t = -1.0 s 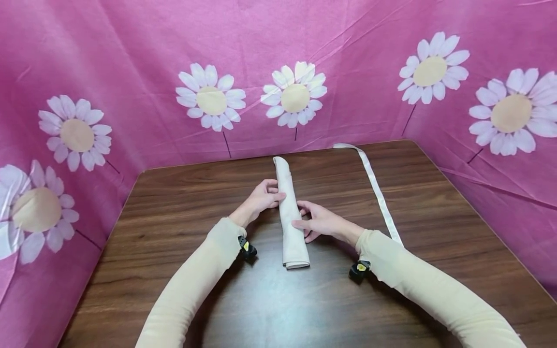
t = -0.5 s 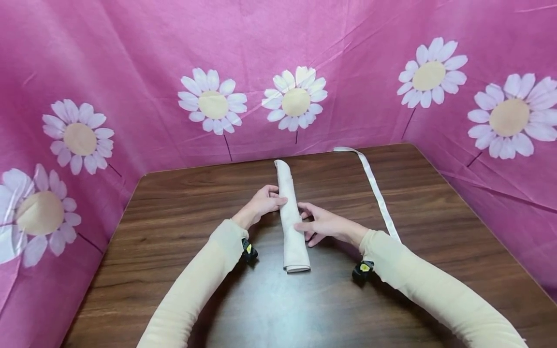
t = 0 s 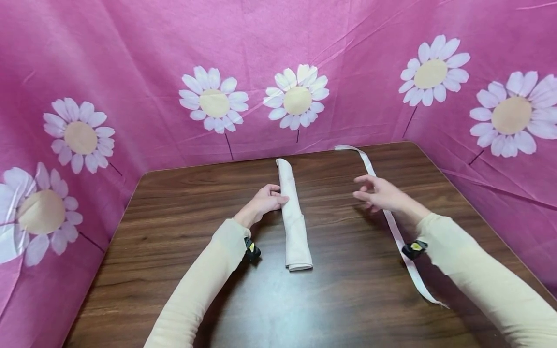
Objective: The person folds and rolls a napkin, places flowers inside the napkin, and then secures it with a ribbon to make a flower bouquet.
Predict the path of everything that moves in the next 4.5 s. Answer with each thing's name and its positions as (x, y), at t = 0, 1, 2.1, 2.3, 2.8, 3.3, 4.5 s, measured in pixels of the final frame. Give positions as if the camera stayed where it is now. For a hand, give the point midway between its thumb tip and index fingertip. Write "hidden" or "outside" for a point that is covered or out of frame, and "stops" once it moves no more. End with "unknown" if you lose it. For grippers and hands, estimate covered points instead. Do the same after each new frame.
white satin ribbon: (386, 212) (386, 212) (376, 204) (371, 202) (359, 192) (338, 183) (307, 151)
left hand: (290, 195) (290, 195) (290, 195) (289, 195) (286, 191) (285, 191) (303, 186)
right hand: (361, 189) (395, 209) (386, 207) (381, 205) (370, 193) (347, 185) (313, 148)

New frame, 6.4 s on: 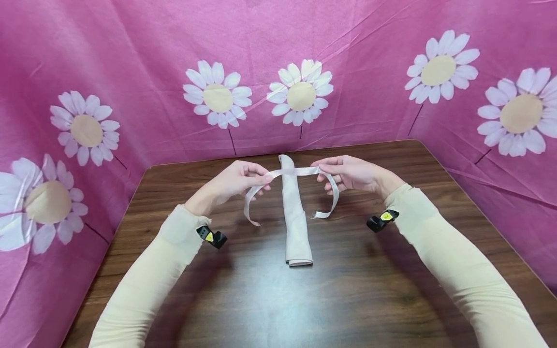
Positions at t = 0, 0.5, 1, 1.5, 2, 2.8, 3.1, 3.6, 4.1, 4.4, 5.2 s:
white satin ribbon: (298, 171) (290, 181) (292, 189) (291, 172) (287, 168) (283, 153) (283, 153) (279, 160) (277, 164) (278, 165) (280, 185)
left hand: (276, 181) (249, 181) (243, 191) (249, 178) (262, 157) (265, 165) (262, 166) (255, 177) (245, 175) (246, 178) (239, 195)
right hand: (322, 167) (337, 191) (351, 196) (343, 177) (316, 160) (312, 163) (312, 165) (323, 171) (325, 173) (325, 174) (335, 183)

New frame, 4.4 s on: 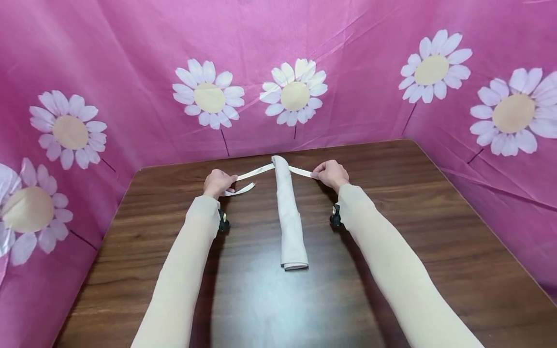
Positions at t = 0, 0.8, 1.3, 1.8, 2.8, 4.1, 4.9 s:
white satin ribbon: (272, 166) (274, 187) (275, 198) stops
left hand: (239, 180) (232, 198) (229, 210) (221, 211) (216, 212) (221, 168) (259, 181)
right hand: (320, 175) (330, 184) (353, 197) (364, 195) (371, 188) (356, 156) (332, 161)

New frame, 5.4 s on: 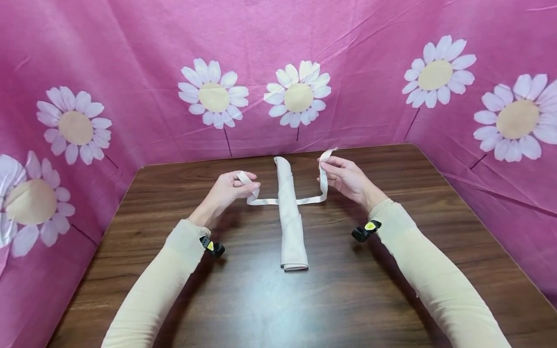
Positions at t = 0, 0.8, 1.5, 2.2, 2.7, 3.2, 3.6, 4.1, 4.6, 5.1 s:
white satin ribbon: (277, 202) (277, 201) (278, 201) (277, 202) (285, 194) stops
left hand: (261, 185) (262, 188) (262, 171) (276, 182) (282, 190) (286, 188) (288, 191) (287, 187) (288, 190) (284, 184)
right hand: (326, 163) (316, 170) (312, 172) (305, 179) (298, 186) stops

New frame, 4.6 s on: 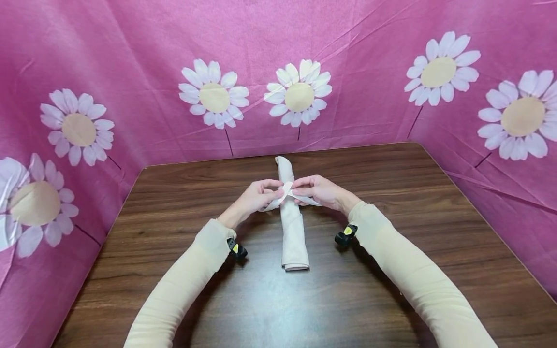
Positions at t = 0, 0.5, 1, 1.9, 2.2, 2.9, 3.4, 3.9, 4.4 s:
left hand: (289, 189) (285, 184) (278, 175) (279, 175) (281, 176) (285, 184) (286, 185) (288, 186) (278, 185)
right hand: (297, 192) (298, 188) (297, 187) (296, 190) (295, 187) (297, 188) (299, 187) (298, 187) (307, 179)

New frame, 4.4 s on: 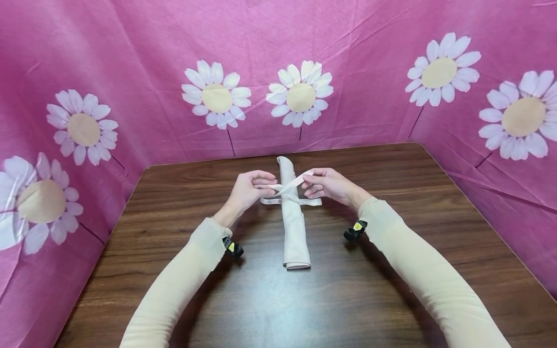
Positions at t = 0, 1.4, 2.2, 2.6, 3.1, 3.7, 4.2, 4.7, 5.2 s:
white satin ribbon: (289, 194) (292, 197) (293, 203) (293, 205) (293, 205) (293, 206) (291, 206) (291, 200) (290, 191)
left hand: (280, 185) (274, 205) (279, 216) (279, 216) (288, 205) (292, 213) (289, 220) (284, 210) (281, 200)
right hand: (309, 179) (323, 183) stops

